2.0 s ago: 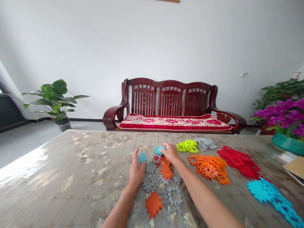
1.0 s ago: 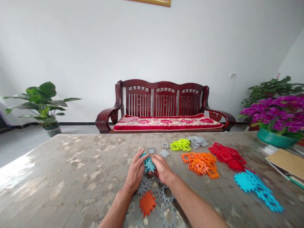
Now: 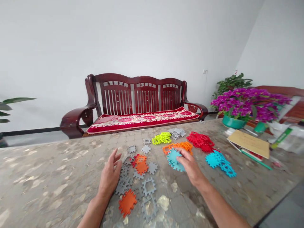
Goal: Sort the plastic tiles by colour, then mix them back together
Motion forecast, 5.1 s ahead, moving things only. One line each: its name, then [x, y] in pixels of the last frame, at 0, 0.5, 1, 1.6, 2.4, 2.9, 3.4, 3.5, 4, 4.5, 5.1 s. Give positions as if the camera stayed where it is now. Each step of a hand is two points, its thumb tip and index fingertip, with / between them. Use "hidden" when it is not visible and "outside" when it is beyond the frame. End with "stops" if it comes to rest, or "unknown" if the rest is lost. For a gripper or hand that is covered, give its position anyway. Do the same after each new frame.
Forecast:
small stack of teal tiles: [176, 160] [214, 177] [206, 179] [216, 181] stops
small stack of orange tiles: [141, 165] [141, 165] [141, 165] [141, 165] [141, 165] [130, 167] [129, 167] [129, 168] [130, 165] stops
left hand: [121, 160]/[117, 150] [123, 162]/[124, 157] [123, 163]/[126, 158] [122, 163]/[126, 158] [119, 163]/[122, 157] [121, 164]/[126, 159] [122, 165]/[127, 160] [122, 165]/[128, 161] [125, 163]/[129, 161] [129, 164]/[131, 159] [129, 163]/[131, 162]
right hand: [178, 158]/[174, 151] [216, 171]/[210, 167] [201, 175]/[198, 168] [166, 175]/[159, 167] [140, 174]/[137, 161] [131, 171]/[134, 159] [134, 169]/[135, 160] [134, 170]/[135, 159] [135, 162]/[136, 159] [135, 162]/[137, 159] [134, 165]/[133, 162]

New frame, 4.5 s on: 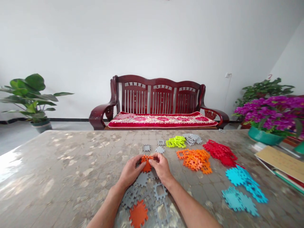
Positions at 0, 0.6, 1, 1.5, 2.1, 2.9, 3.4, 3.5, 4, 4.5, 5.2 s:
small stack of orange tiles: [147, 163] [148, 162] [149, 161] [149, 161] [149, 159] [149, 159] [162, 155] [166, 156] [173, 169] [173, 170] [174, 173]
left hand: [145, 162]/[145, 157] [145, 160]/[146, 160] [147, 162]/[148, 159] [146, 162]/[145, 164] [148, 165]/[147, 162] [148, 166]/[146, 164] [141, 162]/[144, 162] [141, 162]/[144, 162] [141, 160]/[143, 160] [135, 159]/[139, 157] [139, 164]/[140, 162]
right hand: [150, 161]/[151, 158] [148, 163]/[148, 160] [149, 160]/[149, 157] [147, 165]/[146, 161] [150, 160]/[148, 157] [150, 160]/[149, 156] [165, 152]/[163, 149] [168, 151]/[165, 149] [172, 157]/[169, 156] [167, 161]/[164, 164] [155, 169]/[151, 170]

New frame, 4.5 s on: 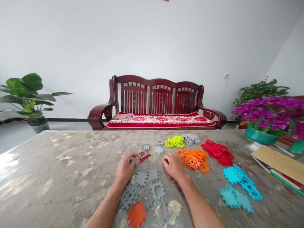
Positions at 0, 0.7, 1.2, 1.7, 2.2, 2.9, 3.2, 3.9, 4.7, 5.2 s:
solid orange tile: [136, 214] [136, 214] [134, 213] [140, 197] [155, 174] [165, 170] hidden hidden hidden [168, 169]
solid grey tile: [153, 174] [153, 174] [153, 174] [153, 174] [153, 174] [153, 174] [153, 174] [161, 165] [156, 157] [151, 164]
grey plastic tile: hidden hidden hidden hidden hidden hidden hidden [135, 160] [142, 162] hidden
left hand: [134, 159]/[137, 156] [138, 164]/[139, 162] [134, 160]/[137, 157] [134, 159]/[137, 157] [135, 161]/[139, 159] [135, 161]/[138, 157] [136, 160]/[138, 157] [137, 160]/[139, 157] [142, 153]/[145, 150] [145, 152]/[150, 149]
right hand: [165, 161]/[163, 163] [154, 169]/[150, 169] outside/[126, 209] [137, 204]/[128, 201] [152, 165]/[150, 166] [162, 157]/[160, 160] [158, 163]/[156, 163] [156, 168]/[155, 160] [151, 164]/[152, 150] [148, 171]/[146, 153]

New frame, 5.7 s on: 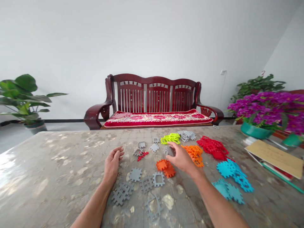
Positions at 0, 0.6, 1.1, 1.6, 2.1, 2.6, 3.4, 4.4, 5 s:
solid grey tile: [170, 151] [183, 173] [188, 171] stops
grey lattice tile: [147, 184] [147, 184] [145, 183] [156, 171] [179, 166] [180, 171] [180, 171] [180, 171] hidden
bunch of grey lattice tiles: [122, 193] [122, 193] [122, 193] [122, 193] [122, 193] [122, 193] [133, 194] [138, 188] [160, 163]
left hand: [121, 149]/[122, 147] [125, 152]/[126, 149] stops
right hand: [169, 156]/[166, 143] [181, 176]/[173, 163] [148, 189]/[142, 180] [158, 175]/[154, 160] [182, 170]/[175, 158] [134, 205]/[126, 190] [133, 206]/[129, 187] [139, 196]/[136, 184] [162, 168]/[159, 158]

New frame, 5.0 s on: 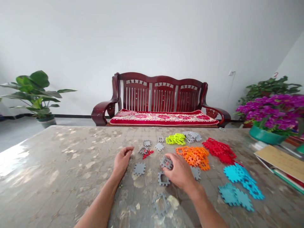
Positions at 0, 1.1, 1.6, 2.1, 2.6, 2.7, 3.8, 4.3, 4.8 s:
bunch of grey lattice tiles: [166, 163] hidden [184, 170] [184, 170] [184, 170] [184, 170] [187, 170] [189, 172] [195, 175]
red plastic tile: [148, 154] [148, 154] [147, 153] [143, 158] [166, 149] [175, 146] hidden hidden hidden
left hand: [132, 151]/[133, 149] [132, 152]/[134, 150] [132, 153]/[135, 150] [136, 157]/[139, 151] stops
right hand: [168, 168]/[165, 157] [168, 165]/[163, 159] [146, 156]/[145, 148] [150, 155]/[145, 153] [174, 151]/[170, 141] [182, 149]/[179, 139] [184, 171]/[181, 169] [187, 170]/[185, 171] [166, 182]/[162, 174]

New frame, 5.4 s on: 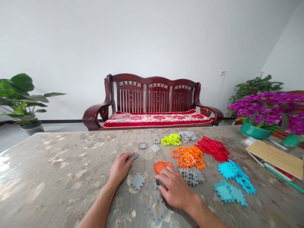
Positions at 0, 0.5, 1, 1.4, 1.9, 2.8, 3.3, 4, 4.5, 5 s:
grey square frame tile: [158, 182] [159, 180] [160, 177] [160, 178] [160, 180] [154, 197] [154, 190] [178, 166] [181, 159] [195, 175]
right hand: [160, 187]/[156, 180] [160, 186]/[157, 177] [160, 186]/[157, 173] [163, 184]/[159, 174] [161, 185]/[158, 175] [155, 217]/[149, 190] [159, 198]/[154, 195] [181, 165]/[174, 158] [187, 162]/[183, 153] [159, 201]/[151, 202]

